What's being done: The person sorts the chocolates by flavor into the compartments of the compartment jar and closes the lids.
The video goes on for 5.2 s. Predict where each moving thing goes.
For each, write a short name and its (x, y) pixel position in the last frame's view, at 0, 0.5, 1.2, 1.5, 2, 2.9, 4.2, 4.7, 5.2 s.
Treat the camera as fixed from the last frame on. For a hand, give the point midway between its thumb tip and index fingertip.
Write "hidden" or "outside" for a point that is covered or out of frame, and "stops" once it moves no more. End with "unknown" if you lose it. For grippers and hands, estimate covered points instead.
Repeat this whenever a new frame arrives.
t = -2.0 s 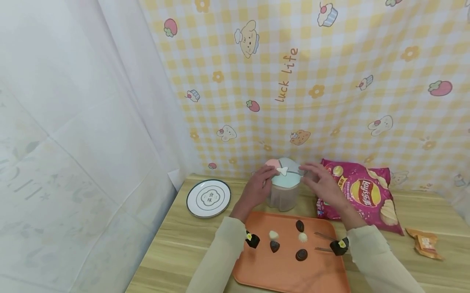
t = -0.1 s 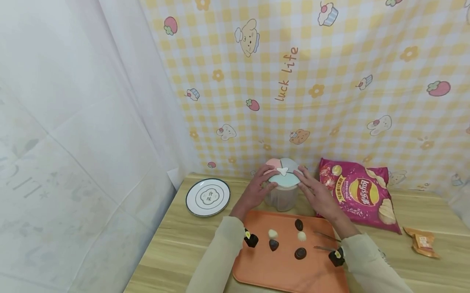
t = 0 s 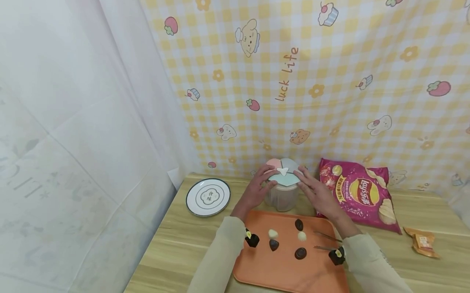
mint green jar lid flap: (284, 180) (285, 177) (287, 172) (287, 170) stops
metal tongs: (327, 243) (327, 243) (327, 243) (327, 243) (346, 250) (343, 249) (328, 251) (324, 254) (324, 259)
left hand: (277, 179) (276, 178) (274, 173) stops
right hand: (295, 178) (300, 180) (334, 234) (350, 254) (354, 258) (348, 255) (335, 256) (331, 256) (328, 261)

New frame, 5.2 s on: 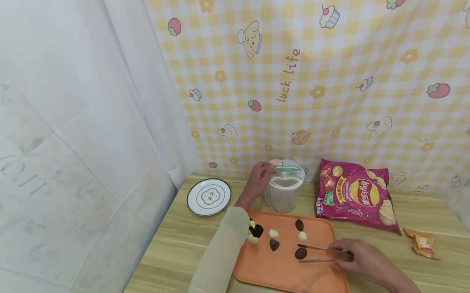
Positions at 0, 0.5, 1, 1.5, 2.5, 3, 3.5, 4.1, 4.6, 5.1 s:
metal tongs: (326, 255) (325, 254) (325, 255) (325, 254) (326, 244) (324, 225) (317, 201) (307, 190) stops
round dark chocolate: (300, 253) (300, 253) (301, 254) (301, 254) (299, 240) (297, 215) (295, 188) (288, 178) (287, 181) (287, 182)
right hand: (329, 261) (329, 261) (328, 261) (328, 259) (331, 249) (328, 230) (322, 208) (313, 196) stops

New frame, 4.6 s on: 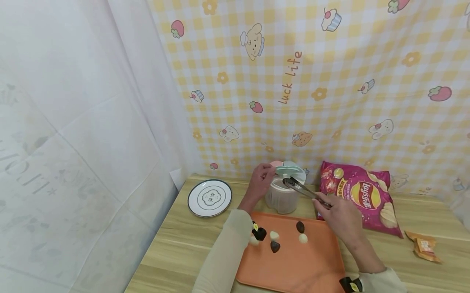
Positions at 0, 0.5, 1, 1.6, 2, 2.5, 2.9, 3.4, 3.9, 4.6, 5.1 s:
metal tongs: (308, 193) (308, 193) (308, 192) (315, 197) (320, 203) (322, 219) (323, 226) (322, 231) (322, 232) (322, 231) (318, 230)
round dark chocolate: (288, 182) (288, 184) (283, 203) stops
right hand: (314, 199) (314, 200) (314, 200) (319, 204) (326, 213) (328, 227) (329, 234) (327, 240) (326, 241) (326, 240) (322, 238)

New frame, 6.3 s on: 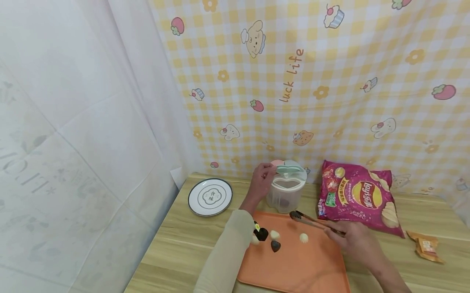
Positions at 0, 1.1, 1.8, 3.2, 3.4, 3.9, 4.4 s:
metal tongs: (319, 224) (314, 195) (309, 192) (308, 191) (312, 196) (308, 214) (300, 240)
oval dark chocolate: (295, 215) (292, 182) (289, 180) (286, 203) hidden hidden hidden
right hand: (323, 230) (317, 201) (314, 199) (314, 200) (316, 202) (315, 221) (308, 244)

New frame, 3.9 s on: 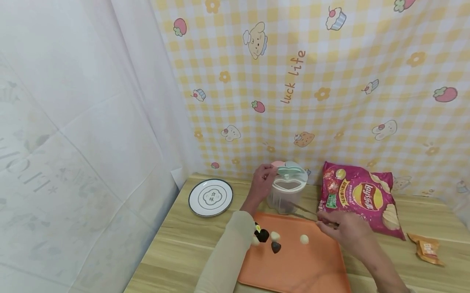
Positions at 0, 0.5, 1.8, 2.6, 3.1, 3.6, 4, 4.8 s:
metal tongs: (308, 215) (301, 241) (296, 248) (295, 248) (301, 240) (311, 219) (313, 207) (311, 198)
heart-shaped dark chocolate: (276, 247) (276, 247) (276, 246) (276, 247) (279, 238) (286, 210) (288, 194) (292, 182)
right hand: (316, 222) (309, 245) (300, 253) (301, 254) (307, 245) (314, 226) (316, 214) (315, 205)

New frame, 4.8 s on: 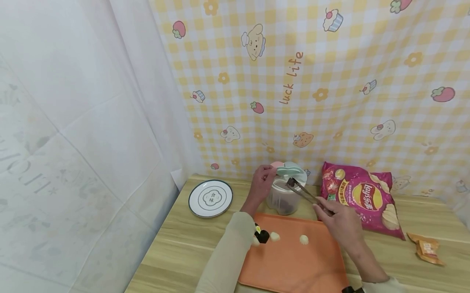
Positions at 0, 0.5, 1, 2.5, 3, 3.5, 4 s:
metal tongs: (310, 198) (310, 198) (309, 197) (317, 220) (319, 224) (319, 230) (319, 230)
right hand: (314, 205) (313, 205) (313, 205) (322, 228) (325, 234) (325, 239) (324, 240)

